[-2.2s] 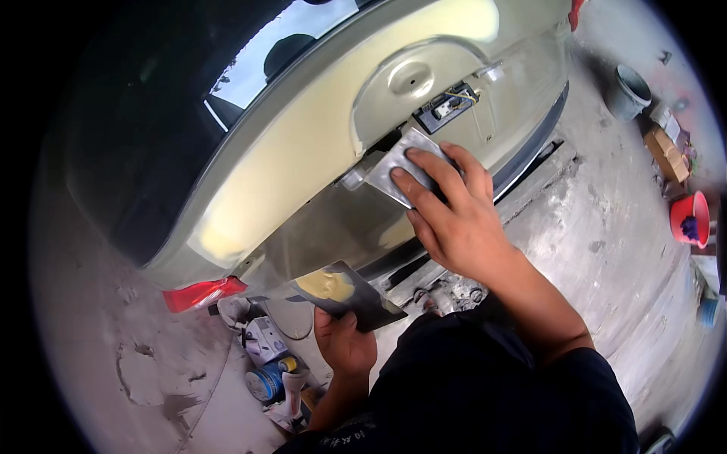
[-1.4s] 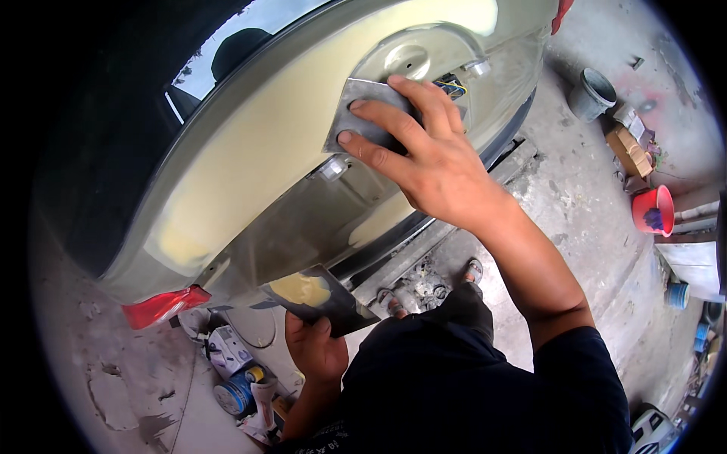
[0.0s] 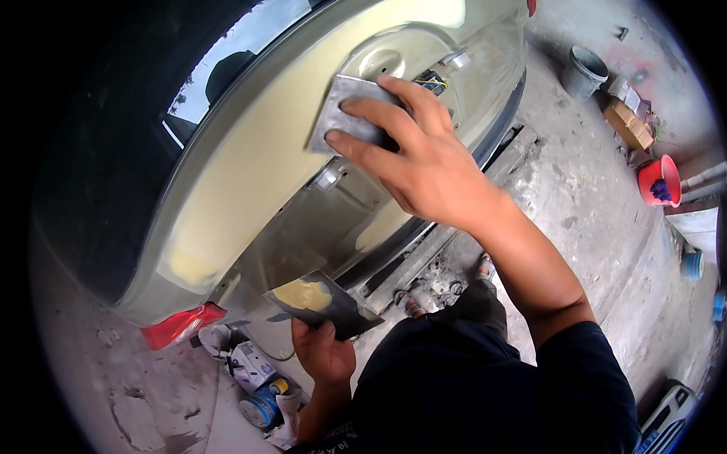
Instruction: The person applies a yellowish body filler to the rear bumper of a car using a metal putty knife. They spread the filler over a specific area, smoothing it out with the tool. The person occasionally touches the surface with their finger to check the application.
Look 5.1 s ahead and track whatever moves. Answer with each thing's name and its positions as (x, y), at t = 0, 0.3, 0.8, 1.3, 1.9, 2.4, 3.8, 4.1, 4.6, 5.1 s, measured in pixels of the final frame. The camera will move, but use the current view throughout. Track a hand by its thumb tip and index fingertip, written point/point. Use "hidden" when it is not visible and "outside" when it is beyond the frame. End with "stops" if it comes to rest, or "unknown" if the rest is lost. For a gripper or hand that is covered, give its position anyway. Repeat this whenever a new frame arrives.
metal putty spreader: (357, 117) (366, 131) (347, 141) (370, 267) (342, 174) (342, 166) (389, 261) (341, 269) (276, 295) (263, 303)
metal plate with yellow filler: (323, 304) (318, 306) (313, 303) (275, 280) (273, 306) (271, 304) (286, 299) (339, 319) (292, 336) (284, 340)
left hand: (327, 329)/(309, 292) (324, 328)/(307, 292) (317, 327)/(301, 291) (281, 309)/(258, 268) (280, 332)/(254, 297) (277, 327)/(256, 294) (287, 324)/(270, 282) (337, 341)/(331, 294) (292, 350)/(280, 316) (289, 354)/(270, 321)
right hand: (381, 160)/(349, 142) (384, 171)/(352, 150) (371, 188)/(337, 164) (389, 306)/(360, 284) (348, 221)/(324, 179) (348, 212)/(328, 172) (413, 296)/(386, 259) (389, 274)/(339, 254) (299, 207)/(315, 172) (318, 225)/(334, 187)

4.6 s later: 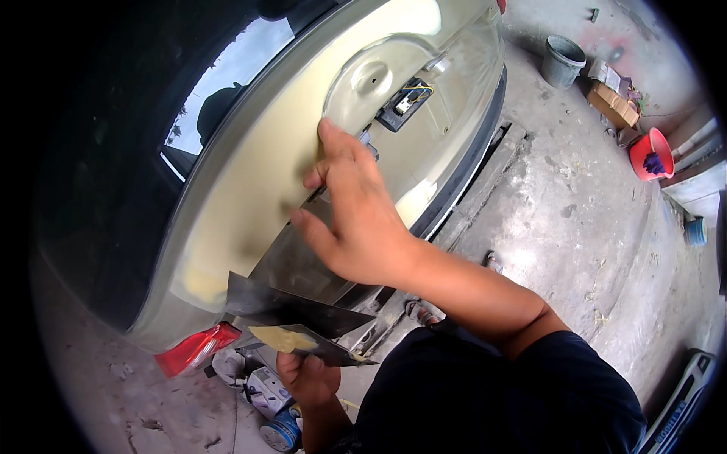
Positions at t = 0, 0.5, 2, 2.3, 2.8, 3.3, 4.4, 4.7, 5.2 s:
metal putty spreader: (290, 306) (278, 314) (285, 311) (285, 312) (285, 313) (284, 313) (364, 274) (421, 261) (417, 307)
metal plate with yellow filler: (309, 345) (302, 348) (307, 344) (307, 344) (307, 345) (306, 345) (351, 325) (388, 308) (314, 296)
left hand: (310, 358)/(296, 326) (308, 362)/(286, 331) (316, 360)/(291, 325) (314, 359)/(291, 326) (316, 360)/(294, 327) (313, 360)/(292, 328) (345, 343)/(343, 300) (379, 329)/(383, 283) (332, 334)/(293, 291)
right hand: (306, 215)/(319, 179) (326, 231)/(338, 193) (324, 217)/(333, 185) (330, 228)/(339, 194) (329, 243)/(337, 211) (333, 249)/(338, 217) (401, 244)/(366, 238) (462, 255)/(408, 237) (434, 311)/(419, 295)

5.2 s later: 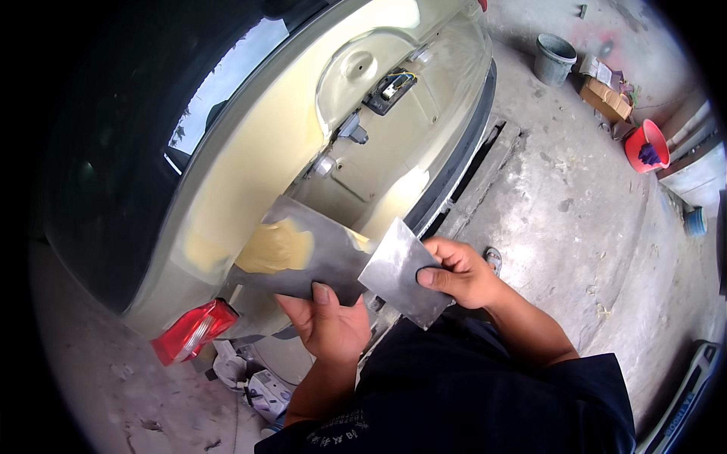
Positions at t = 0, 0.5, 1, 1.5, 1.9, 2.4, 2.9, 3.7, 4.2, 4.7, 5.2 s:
metal putty spreader: (407, 274) (417, 249) (404, 208) (374, 232) (374, 196) (351, 160) (346, 147) (345, 146) (344, 145) (345, 154) (341, 150)
metal plate with yellow filler: (304, 252) (354, 268) (331, 276) (336, 266) (307, 290) (313, 305) (319, 299) (318, 299) (319, 299) (318, 298) (311, 298)
left hand: (321, 291)/(285, 248) (350, 293)/(352, 266) (327, 301)/(318, 263) (335, 289)/(322, 256) (308, 308)/(293, 283) (313, 318)/(303, 292) (317, 312)/(307, 287) (316, 313)/(307, 289) (318, 314)/(308, 289) (316, 313)/(305, 288) (311, 313)/(299, 284)
right hand: (424, 276)/(409, 262) (440, 264)/(420, 231) (413, 247)/(392, 219) (397, 270)/(374, 246) (388, 232)/(377, 204) (361, 195)/(346, 170) (350, 178)/(333, 160) (352, 178)/(333, 159) (351, 176)/(331, 158) (351, 182)/(332, 165) (349, 182)/(330, 163)

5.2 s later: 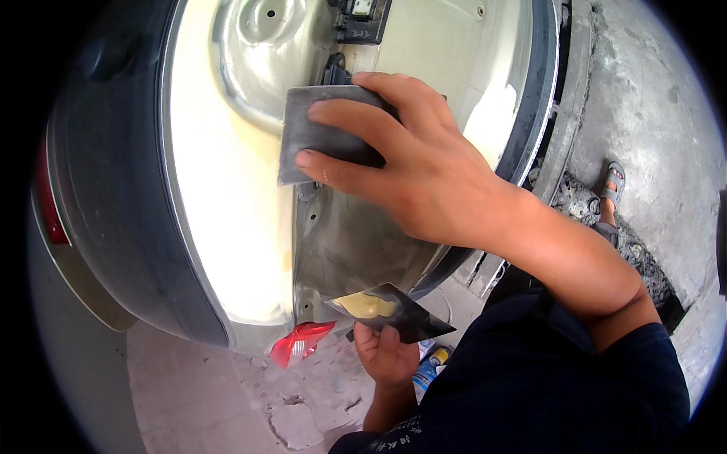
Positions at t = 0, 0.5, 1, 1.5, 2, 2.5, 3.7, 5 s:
metal putty spreader: (335, 134) (374, 275) (347, 121) (344, 166) (350, 195) (390, 229) (315, 342) (328, 314)
metal plate with yellow filler: (390, 313) (313, 306) (306, 341) (311, 339) (317, 326) (322, 330) (337, 377) (351, 367)
left hand: (392, 330)/(372, 299) (338, 335)/(308, 302) (307, 359)/(276, 329) (307, 358)/(283, 328) (312, 346)/(280, 312) (329, 348)/(314, 306) (330, 369)/(328, 356) (351, 364)/(346, 341)
right hand: (374, 173)/(326, 164) (431, 300)/(378, 288) (391, 169)/(341, 145) (371, 205)/(330, 180) (393, 252)/(340, 217) (444, 284)/(389, 236) (325, 251)/(314, 152) (353, 263)/(346, 218)

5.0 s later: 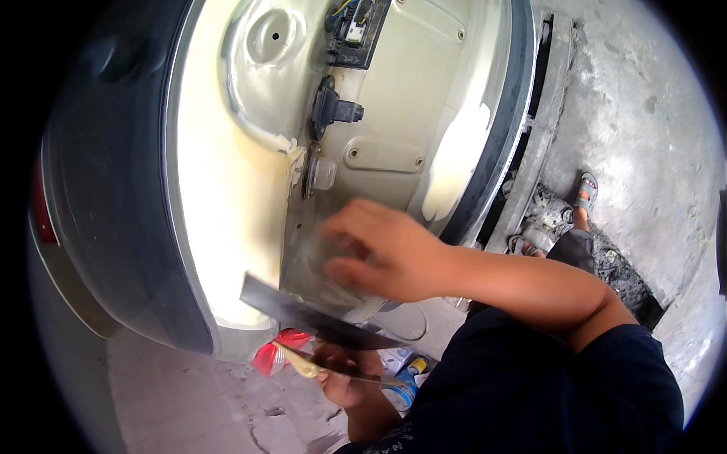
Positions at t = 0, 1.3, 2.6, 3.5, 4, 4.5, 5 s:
metal putty spreader: (312, 318) (463, 284) (446, 167) outside outside outside outside
metal plate with yellow filler: (335, 368) (419, 271) (342, 239) (447, 214) (438, 212) stops
left hand: (336, 364)/(330, 343) (411, 298)/(410, 271) (364, 285)/(334, 247) (445, 237)/(431, 203) (435, 235)/(427, 202) stops
right hand: (337, 269)/(330, 229) (495, 292)/(456, 232) (493, 237)/(435, 196) (327, 12)/outside (318, 21)/outside (312, 32)/(257, 3) (332, 21)/outside

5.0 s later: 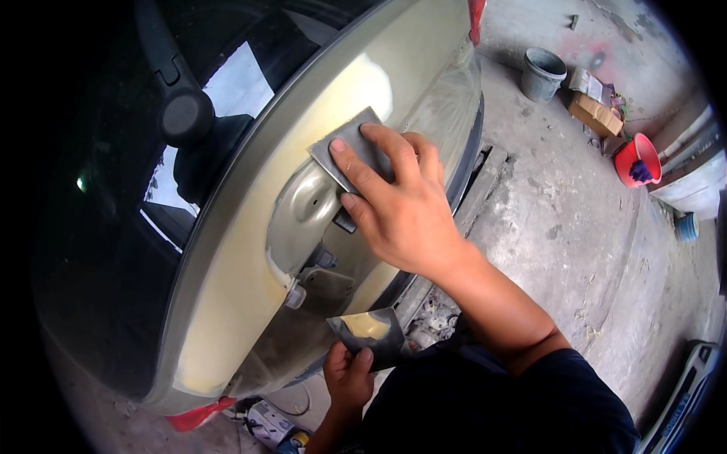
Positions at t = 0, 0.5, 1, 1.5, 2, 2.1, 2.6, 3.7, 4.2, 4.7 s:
metal putty spreader: (354, 152) (362, 154) (346, 165) (351, 181) (380, 183) (393, 156) (326, 186) (346, 359) (320, 166) (390, 131)
metal plate with yellow filler: (368, 337) (368, 337) (365, 339) (323, 341) (278, 362) (281, 360) (276, 369) (257, 355) (269, 357) (279, 345)
left hand: (365, 351)/(360, 328) (364, 352)/(359, 329) (362, 356)/(356, 330) (325, 364)/(300, 330) (283, 389)/(237, 349) (285, 390)/(242, 351) (280, 395)/(244, 358) (256, 385)/(222, 348) (269, 385)/(232, 349) (280, 372)/(244, 336)
right hand: (359, 201)/(345, 153) (363, 202)/(351, 157) (357, 213)/(335, 173) (367, 238)/(343, 193) (386, 232)/(383, 174) (383, 189)/(394, 130) (303, 223)/(322, 156) (384, 379)/(341, 346) (349, 207)/(313, 187) (411, 172)/(383, 147)

